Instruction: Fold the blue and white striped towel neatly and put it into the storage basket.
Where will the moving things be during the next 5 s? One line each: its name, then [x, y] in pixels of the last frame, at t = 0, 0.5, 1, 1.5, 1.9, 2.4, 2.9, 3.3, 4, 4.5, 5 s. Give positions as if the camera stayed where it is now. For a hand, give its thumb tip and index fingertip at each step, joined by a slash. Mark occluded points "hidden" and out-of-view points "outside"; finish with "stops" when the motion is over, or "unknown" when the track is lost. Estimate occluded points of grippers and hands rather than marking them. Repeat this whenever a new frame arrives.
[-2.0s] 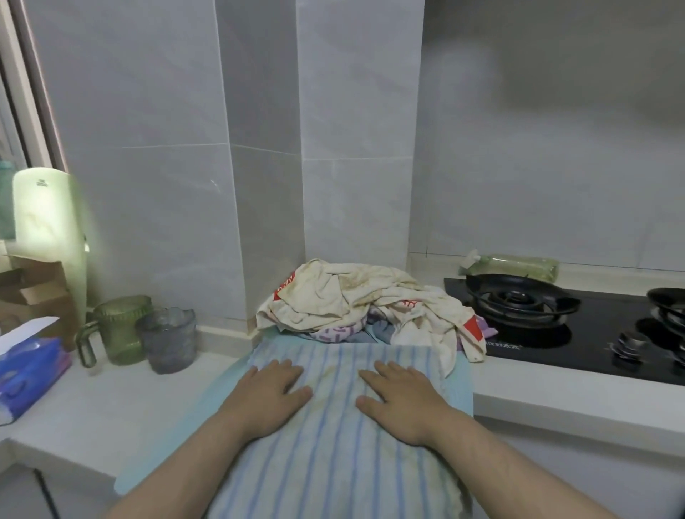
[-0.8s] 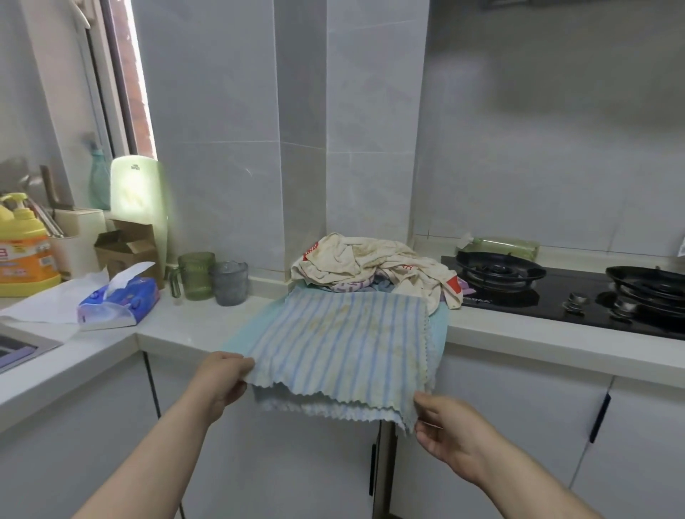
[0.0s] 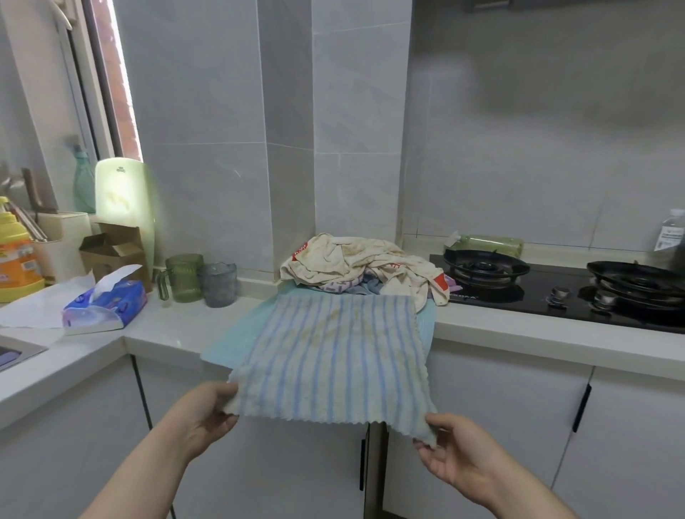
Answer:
blue and white striped towel: [336, 358] [338, 356] [339, 358] [340, 314] [337, 300] [345, 266] [342, 257] [339, 285] [335, 322] [334, 328] [336, 331]
left hand: [237, 393]/[241, 389] [254, 394]/[259, 390] [248, 389]/[255, 387] [236, 301]/[229, 311] [233, 272]/[237, 270] [230, 203]/[242, 186] [233, 165]/[231, 173] [257, 220]/[260, 221] [258, 281]/[258, 283] [243, 338]/[243, 339] [240, 347]/[238, 344]
right hand: [421, 423]/[411, 421] [408, 415]/[395, 405] [420, 412]/[409, 406] [438, 304]/[432, 310] [440, 271]/[441, 272] [461, 216]/[443, 183] [460, 175]/[459, 176] [424, 221]/[422, 223] [412, 286]/[414, 286] [423, 348]/[421, 351] [420, 362]/[419, 361]

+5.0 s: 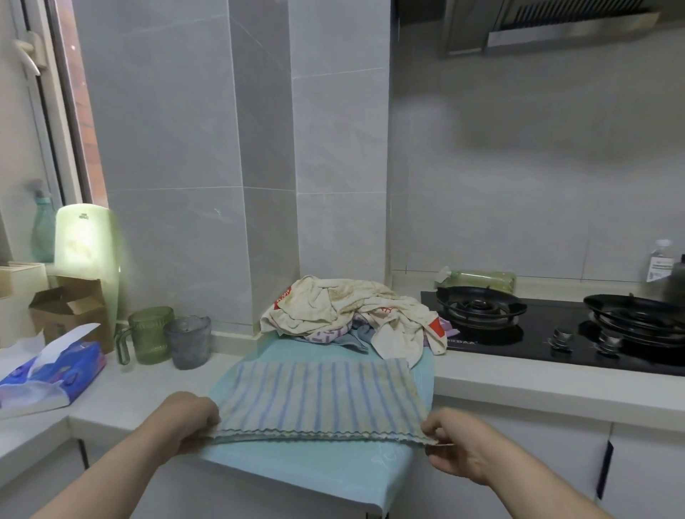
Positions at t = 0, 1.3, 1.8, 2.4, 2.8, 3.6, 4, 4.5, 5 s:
blue and white striped towel: [323, 399] [307, 398] [313, 400] [311, 399] [317, 398] [360, 397] [314, 409] [316, 405] [312, 400]
left hand: [209, 427]/[206, 424] [210, 412]/[222, 390] [306, 405]/[301, 367] [311, 412]/[298, 368] [313, 411]/[300, 368] [378, 424]/[359, 371] [284, 380]/[292, 383] [297, 370]/[299, 379] [301, 369]/[308, 359]
right hand: [423, 434]/[421, 431] [388, 401]/[383, 373] [327, 382]/[330, 366] [386, 378]/[393, 379] [377, 382]/[370, 356] [407, 363]/[398, 335] [327, 366]/[326, 357] [340, 356]/[332, 354] [340, 375]/[332, 361]

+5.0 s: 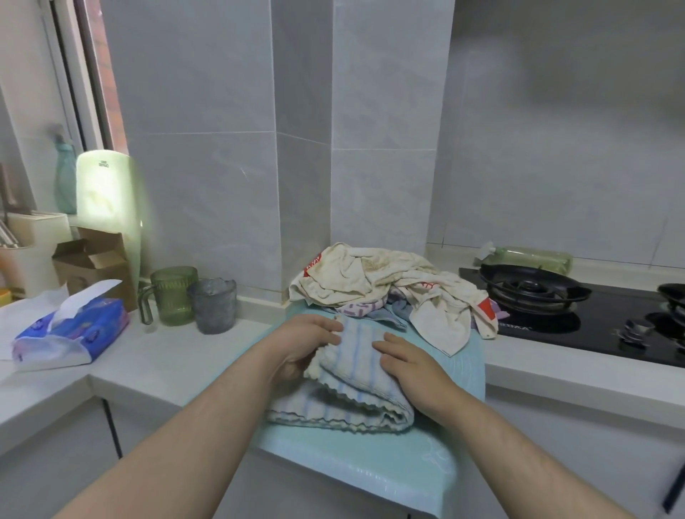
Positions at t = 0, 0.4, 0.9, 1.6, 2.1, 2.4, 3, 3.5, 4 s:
blue and white striped towel: [348, 380] [319, 374] [318, 379] [338, 379] [338, 379] [328, 363] [361, 362] [357, 375] [356, 375]
left hand: [336, 345]/[344, 334] [290, 345]/[301, 331] [281, 359]/[287, 340] [333, 369]/[320, 339] [313, 358]/[317, 366] [293, 341]/[294, 334] [341, 359]/[355, 321] [321, 363]/[318, 366] [306, 385]/[324, 360]
right hand: [381, 355]/[371, 338] [341, 348]/[333, 329] [348, 353]/[339, 336] [351, 363]/[355, 342] [360, 359]/[363, 359] [360, 349]/[352, 342] [389, 301]/[390, 277] [390, 373]/[401, 373] [398, 382]/[394, 371]

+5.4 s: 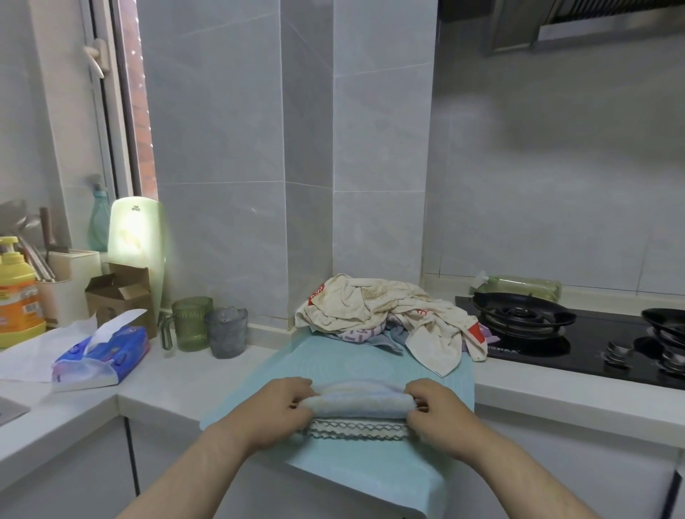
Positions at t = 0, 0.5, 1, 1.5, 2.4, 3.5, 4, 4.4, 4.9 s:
blue and white striped towel: [359, 407] [360, 404] [363, 406] [361, 410] [359, 378] [358, 375] [360, 312] [409, 256] [584, 252]
left hand: [308, 409]/[314, 416] [341, 382]/[341, 367] [351, 394]/[346, 370] [338, 403]/[322, 388] [326, 377]/[322, 363] [317, 380]/[322, 351] [320, 314]/[308, 303] [364, 258]/[361, 242] [532, 259]/[523, 235]
right hand: [413, 411]/[418, 416] [377, 380]/[379, 394] [380, 384]/[375, 380] [384, 404]/[403, 379] [395, 390]/[386, 371] [394, 388]/[399, 360] [400, 322]/[406, 294] [457, 269]/[461, 241] [655, 267]/[651, 238]

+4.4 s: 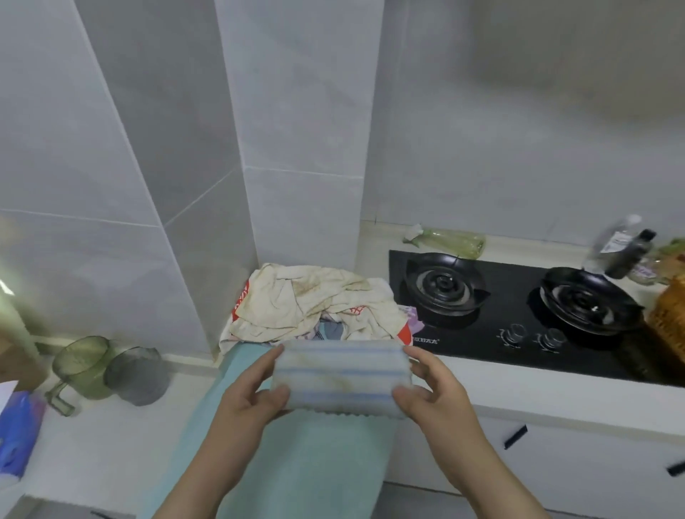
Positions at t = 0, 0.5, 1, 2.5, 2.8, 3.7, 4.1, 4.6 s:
blue and white striped towel: [342, 377] [525, 349] outside outside outside outside outside outside
left hand: [290, 390]/[285, 348] [468, 353]/[464, 313] outside outside outside outside outside outside
right hand: [393, 393]/[400, 350] [570, 378]/[577, 342] outside outside outside outside outside outside

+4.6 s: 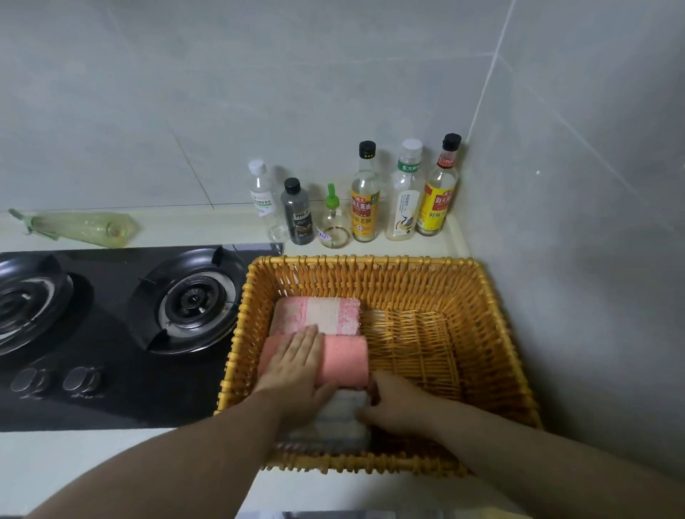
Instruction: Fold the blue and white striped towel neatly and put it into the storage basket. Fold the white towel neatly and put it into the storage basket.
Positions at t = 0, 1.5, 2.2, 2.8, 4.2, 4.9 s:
blue and white striped towel: [334, 421] [322, 403] [322, 403] hidden hidden hidden
left hand: [336, 378]/[320, 326] [335, 344]/[327, 313] [29, 472]/[36, 436] unknown
right hand: [352, 413]/[351, 393] [352, 353]/[350, 346] [205, 373]/[189, 359] outside outside outside

